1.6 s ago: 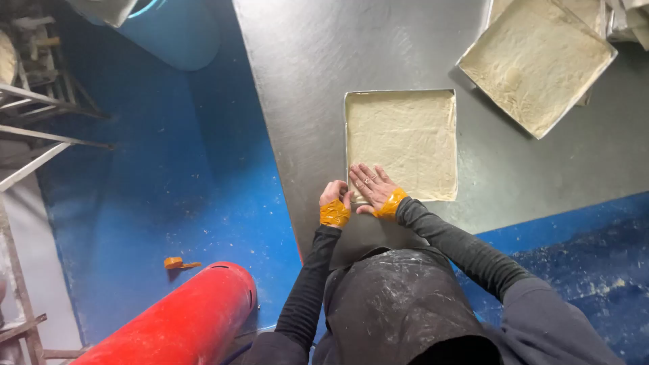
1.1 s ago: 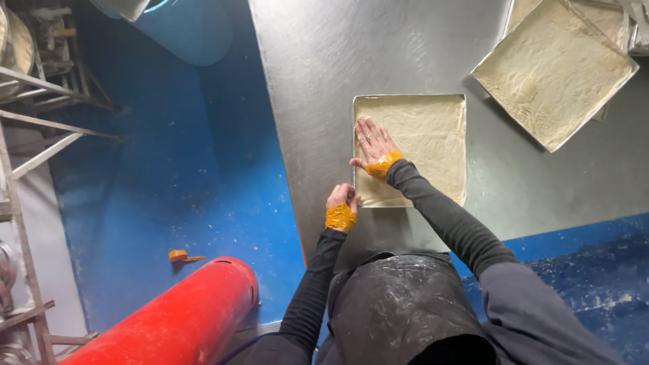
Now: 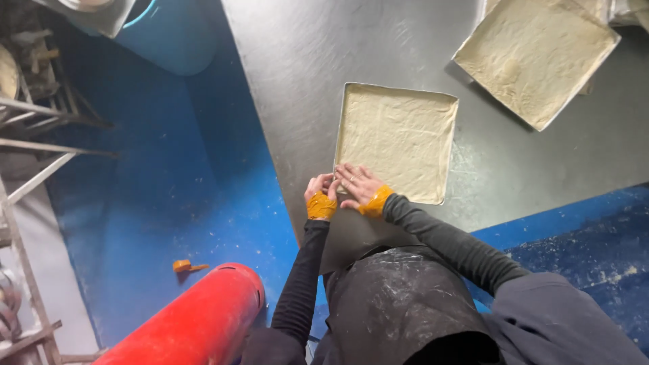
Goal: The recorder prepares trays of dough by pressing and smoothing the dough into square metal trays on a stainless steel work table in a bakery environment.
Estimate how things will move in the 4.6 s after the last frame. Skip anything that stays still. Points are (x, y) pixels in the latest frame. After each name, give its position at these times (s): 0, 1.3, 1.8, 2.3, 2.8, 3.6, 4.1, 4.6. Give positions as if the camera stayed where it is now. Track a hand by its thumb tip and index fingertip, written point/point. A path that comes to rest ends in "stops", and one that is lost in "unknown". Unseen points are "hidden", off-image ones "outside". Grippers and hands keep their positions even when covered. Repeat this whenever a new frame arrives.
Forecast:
square metal tray of dough: (396, 143) (398, 149) (399, 148) (394, 143) (393, 138) (376, 150) stops
left hand: (335, 181)/(332, 177) (329, 178)/(330, 174) (339, 181)/(331, 179) (336, 186)/(331, 182) (346, 193)/(340, 191) (345, 203)/(328, 188) (342, 210)/(327, 191) (338, 187)/(330, 195)
right hand: (344, 207)/(338, 173) (346, 209)/(335, 180) (345, 200)/(341, 174) (339, 155)/(346, 119) (328, 134)/(335, 97) (342, 200)/(331, 174) (312, 155)/(311, 122) (314, 156)/(310, 127)

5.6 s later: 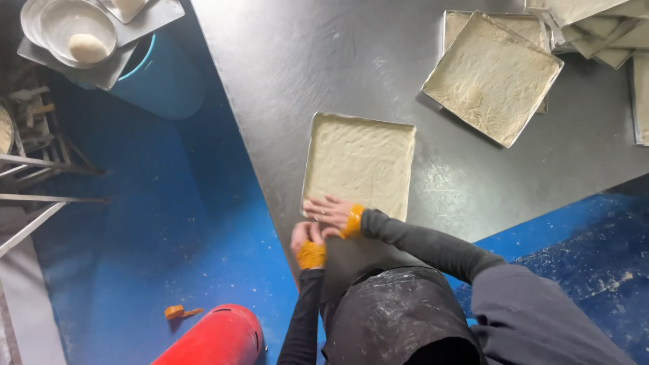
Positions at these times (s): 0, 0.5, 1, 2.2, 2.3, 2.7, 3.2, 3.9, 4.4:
square metal tray of dough: (359, 170) (359, 171) (360, 166) (358, 163) (356, 165) (355, 162) (323, 110) (317, 109) (317, 109)
square metal tray of dough: (493, 79) (493, 79) (493, 79) (493, 79) (493, 79) (493, 79) (493, 79) (486, 79) (471, 168)
left hand: (315, 226)/(314, 225) (312, 216)/(312, 218) (314, 215)/(313, 218) (324, 218)/(318, 221) (324, 217)/(317, 219) (328, 218)/(324, 220) (313, 177)/(300, 169) (327, 224)/(323, 217) (332, 219)/(329, 214)
right hand: (323, 239)/(306, 214) (323, 250)/(316, 219) (328, 249)/(320, 216) (294, 165)/(295, 137) (305, 166)/(303, 141) (420, 190)/(427, 185) (428, 134)/(420, 128) (512, 131)/(505, 131) (513, 222)/(506, 220)

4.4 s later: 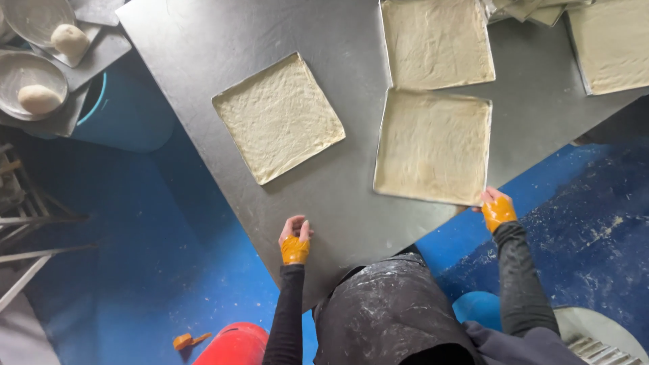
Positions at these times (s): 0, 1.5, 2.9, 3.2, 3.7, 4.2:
square metal tray of dough: (434, 147) (390, 187) (372, 188) (373, 190) (368, 189) (367, 186)
left hand: (305, 222)/(302, 218) (342, 226)/(335, 227) (316, 216)/(314, 214) (317, 217)/(315, 220) (319, 220)/(312, 222) (323, 226)/(315, 225)
right hand: (483, 192)/(477, 192) (341, 214)/(343, 185) (325, 242)/(319, 217) (326, 245)/(317, 215) (327, 220)/(323, 187) (342, 201)/(343, 170)

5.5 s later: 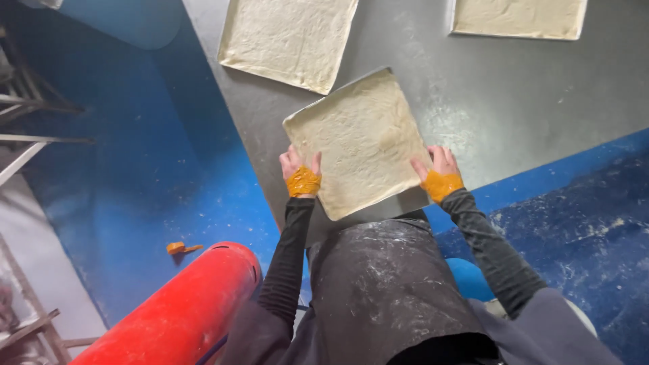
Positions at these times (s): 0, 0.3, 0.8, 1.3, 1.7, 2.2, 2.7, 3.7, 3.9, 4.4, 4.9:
left hand: (315, 154)/(287, 146) (291, 151)/(285, 147) (285, 155)/(288, 146) (286, 153)/(288, 145) (288, 153)/(290, 147) (288, 153)/(291, 145) (289, 155)/(292, 147) (290, 156)/(291, 144) (289, 153)/(290, 145) (295, 149)/(289, 146) (293, 165)/(293, 152)
right hand: (415, 158)/(430, 144) (387, 187)/(401, 146) (368, 206)/(357, 164) (352, 217)/(336, 175) (350, 238)/(325, 199) (357, 208)/(345, 167) (343, 192)/(336, 152) (341, 162)/(348, 118) (334, 166)/(337, 121) (321, 183)/(315, 139) (299, 182)/(296, 141)

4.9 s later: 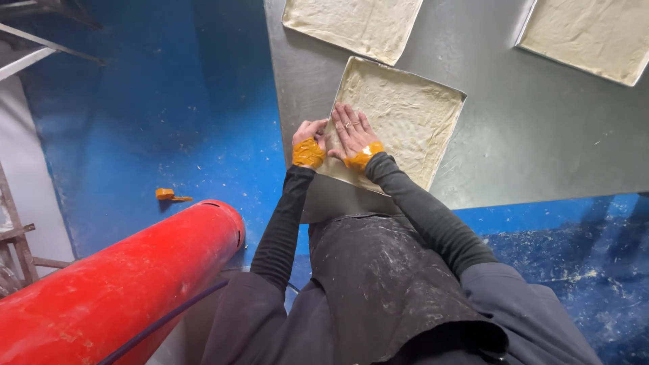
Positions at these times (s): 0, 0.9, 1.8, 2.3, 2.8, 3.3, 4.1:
right hand: (326, 151)/(335, 109) (370, 189)/(375, 147) (405, 106)/(439, 76) (415, 109)/(454, 83) (427, 122)/(462, 93) (394, 165)/(416, 123) (402, 201)/(394, 160)

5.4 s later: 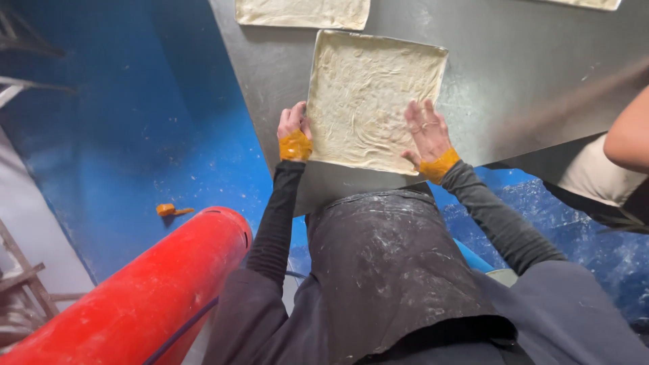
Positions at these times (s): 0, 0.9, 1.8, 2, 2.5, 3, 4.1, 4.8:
square metal tray of dough: (374, 102) (361, 109) (349, 109) (349, 107) (346, 105) (349, 106) (348, 100) (384, 101)
left hand: (309, 122)/(307, 105) (356, 177)/(373, 164) (268, 133)/(266, 133) (269, 133)/(267, 132) (267, 132)/(266, 131) (269, 132)/(269, 129) (271, 138)/(275, 125) (308, 134)/(311, 124)
right hand: (399, 153)/(407, 111) (416, 150)/(430, 130) (364, 195)/(342, 165) (350, 185)/(329, 159) (357, 203)/(331, 174) (352, 185)/(337, 144) (363, 151)/(376, 101) (440, 126)/(447, 110)

